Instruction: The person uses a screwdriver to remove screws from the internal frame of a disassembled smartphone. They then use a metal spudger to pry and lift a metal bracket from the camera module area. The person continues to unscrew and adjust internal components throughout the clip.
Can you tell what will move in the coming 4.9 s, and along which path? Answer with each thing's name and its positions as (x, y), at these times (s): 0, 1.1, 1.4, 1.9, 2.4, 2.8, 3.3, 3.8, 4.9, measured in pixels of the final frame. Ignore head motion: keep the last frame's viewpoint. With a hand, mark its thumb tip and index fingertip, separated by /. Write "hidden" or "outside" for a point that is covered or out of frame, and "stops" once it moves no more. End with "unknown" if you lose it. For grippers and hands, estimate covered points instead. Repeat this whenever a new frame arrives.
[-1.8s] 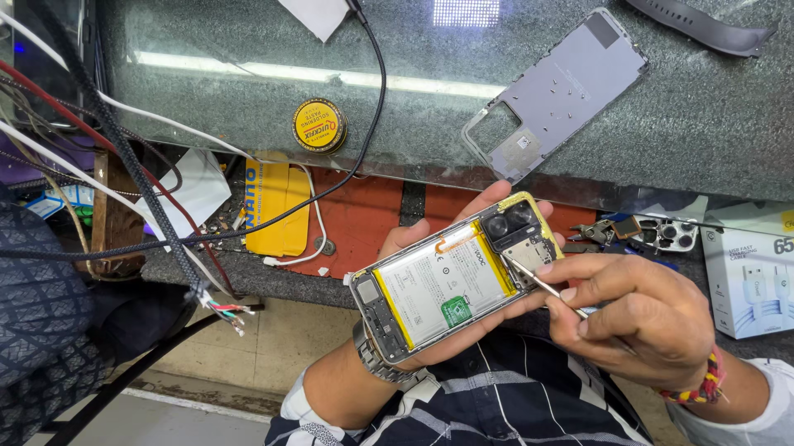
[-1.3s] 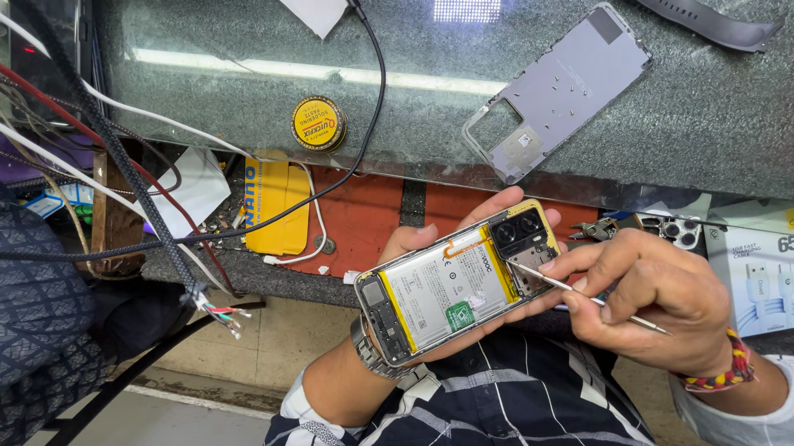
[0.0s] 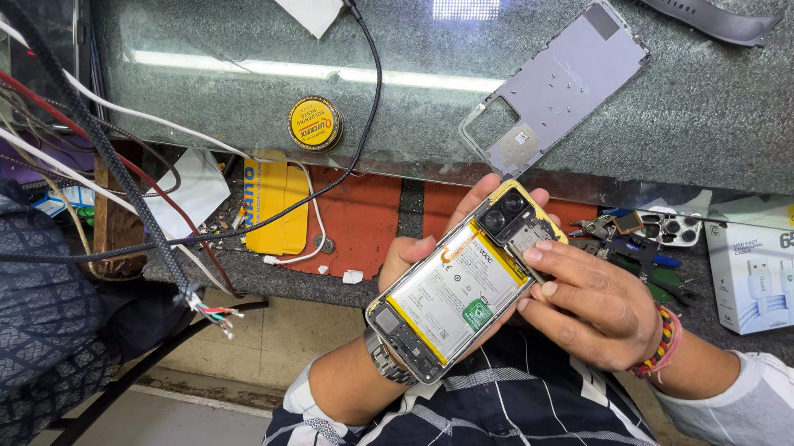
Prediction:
opened smartphone with exposed battery: (465, 280) (488, 349) (490, 354) (495, 350) (494, 352) (495, 353) (494, 354) (482, 360) (484, 367)
thin metal spudger: (535, 275) (541, 321) (543, 332) (535, 327) (533, 333) (532, 332) (531, 331) (529, 340) hidden
black camera cover bracket: (504, 214) (514, 290) (518, 297) (514, 291) (516, 295) (517, 295) (515, 295) (515, 309) (521, 311)
left hand: (426, 244)/(497, 172) (521, 341)/(517, 262) (521, 357)/(517, 269) (511, 317)/(514, 258) (509, 315)/(518, 263) (509, 316)/(519, 263) (518, 333)/(519, 263) (512, 337)/(512, 282) (515, 338)/(511, 285)
right hand: (524, 304)/(521, 296) (594, 367)/(571, 346) (584, 380)/(562, 358) (572, 383)/(542, 352) (566, 385)/(540, 356) (562, 383)/(540, 356) (558, 382)/(538, 355) (563, 391)/(537, 360) (563, 393)/(543, 360)

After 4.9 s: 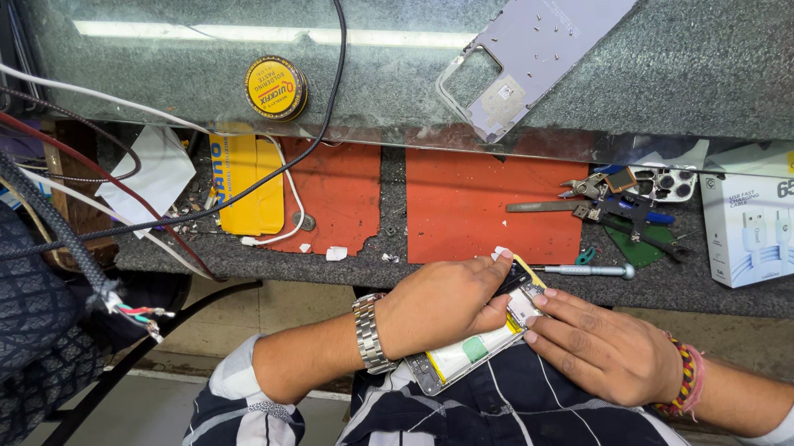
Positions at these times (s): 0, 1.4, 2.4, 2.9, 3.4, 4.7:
opened smartphone with exposed battery: (476, 336) (478, 334) (484, 321) (476, 309) (477, 269) (444, 152)
black camera cover bracket: (512, 279) (516, 272) (561, 182) (601, 102) (606, 95) (606, 95)
silver-blue precision screwdriver: (583, 269) (583, 269) (583, 269) (583, 269) (559, 270) (539, 99)
left hand: (506, 306)/(502, 252) (502, 298)/(501, 256) (510, 286)/(513, 197) (485, 254)/(510, 271) (460, 187)/(534, 225) (388, 60)/(465, 8)
right hand: (555, 357)/(535, 326) (562, 348)/(539, 315) (557, 285)/(545, 241) (611, 128)/(611, 100) (577, 293)/(563, 264) (529, 134)/(529, 96)

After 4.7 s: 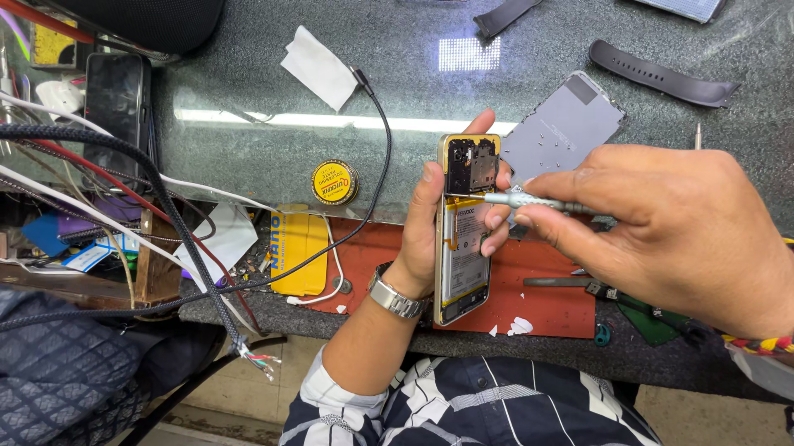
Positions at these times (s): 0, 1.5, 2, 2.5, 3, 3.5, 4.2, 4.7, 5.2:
silver-blue precision screwdriver: (540, 202) (526, 191) (528, 179) (586, 150) (577, 152) (558, 155) (532, 146) (541, 146) (542, 145)
left hand: (423, 161)/(484, 120) (432, 157)/(481, 110) (428, 153)/(484, 117) (429, 151)/(494, 120) (435, 155)/(493, 119) stops
right hand: (536, 222)/(536, 193) (560, 220)/(526, 169) (574, 206)/(550, 185) (564, 164)/(565, 136) (552, 159)/(553, 144) (572, 190)/(542, 130) (576, 172)/(549, 139) (579, 175)/(563, 145) (578, 160)/(563, 139)

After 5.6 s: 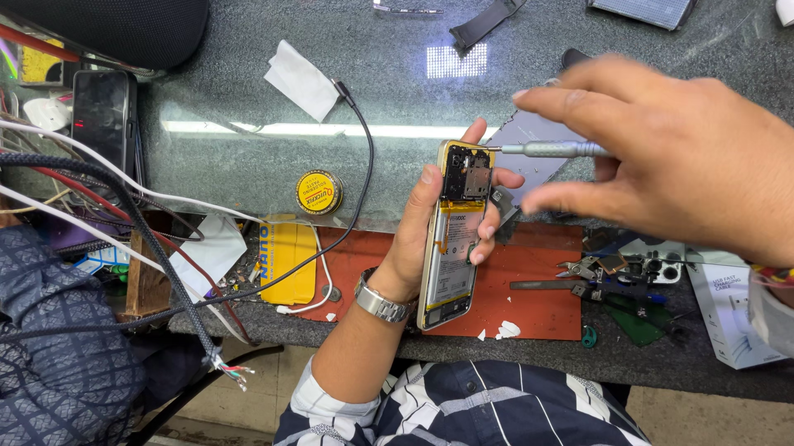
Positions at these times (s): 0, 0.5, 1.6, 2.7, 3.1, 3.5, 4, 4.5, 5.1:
opened smartphone with exposed battery: (454, 235) (453, 236) (505, 173) (462, 245) (466, 255) (451, 237) (452, 243) (457, 249) (448, 235)
silver-blue precision screwdriver: (558, 149) (558, 150) (542, 132) (520, 209) (500, 230) (555, 140) (520, 168) (489, 203) (542, 153)
left hand: (425, 163)/(476, 122) (423, 163)/(476, 122) (541, 178)/(494, 80) (440, 175)/(500, 147) (449, 180)/(503, 148) (415, 163)/(492, 141) (423, 168)/(496, 166) (436, 177)/(501, 197) (414, 161)/(497, 150)
right hand: (549, 191)/(530, 117) (547, 197)/(530, 118) (547, 155)/(535, 117) (490, 219)/(501, 188) (477, 234)/(490, 200) (525, 162)/(556, 130) (501, 176)/(503, 151) (502, 194)/(493, 174) (522, 166)/(535, 130)

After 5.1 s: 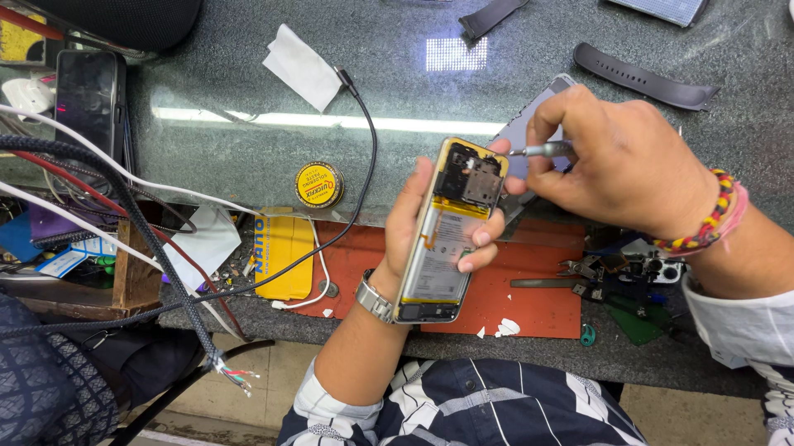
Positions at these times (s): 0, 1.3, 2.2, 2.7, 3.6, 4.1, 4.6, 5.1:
opened smartphone with exposed battery: (449, 232) (444, 230) (417, 175) (396, 170) (406, 173) stops
silver-blue precision screwdriver: (548, 150) (543, 157) (537, 240) (512, 235) (538, 236) (524, 236) (493, 251) (468, 247)
left hand: (416, 155)/(501, 146) (406, 155)/(505, 154) (346, 163)/(445, 125) (341, 182)/(423, 135) (358, 193)/(437, 137) (357, 194)/(438, 134) (348, 182)/(430, 132) (351, 182)/(430, 133)
right hand: (527, 162)/(543, 126) (548, 178)/(530, 146) (521, 270)/(513, 233) (536, 255)/(533, 238) (531, 260)/(525, 210) (546, 260)/(530, 229) (492, 262)/(485, 236) (468, 253)/(475, 231)

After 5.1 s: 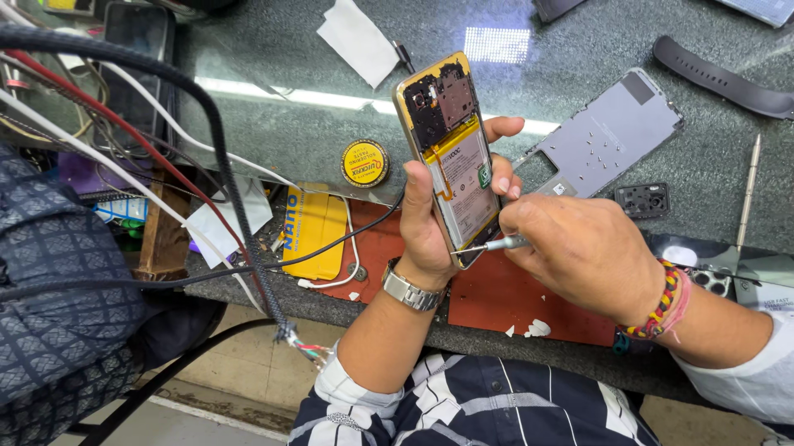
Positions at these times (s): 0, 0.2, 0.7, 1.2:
silver-blue precision screwdriver: (506, 243) (506, 242) (529, 252) (613, 172)
left hand: (399, 164)/(482, 120) (402, 157)/(486, 114) (405, 136)/(493, 110) (388, 134)/(494, 111)
right hand: (505, 248)/(517, 227) (506, 249)/(516, 226) (534, 244)/(541, 228) (594, 176)/(624, 154)

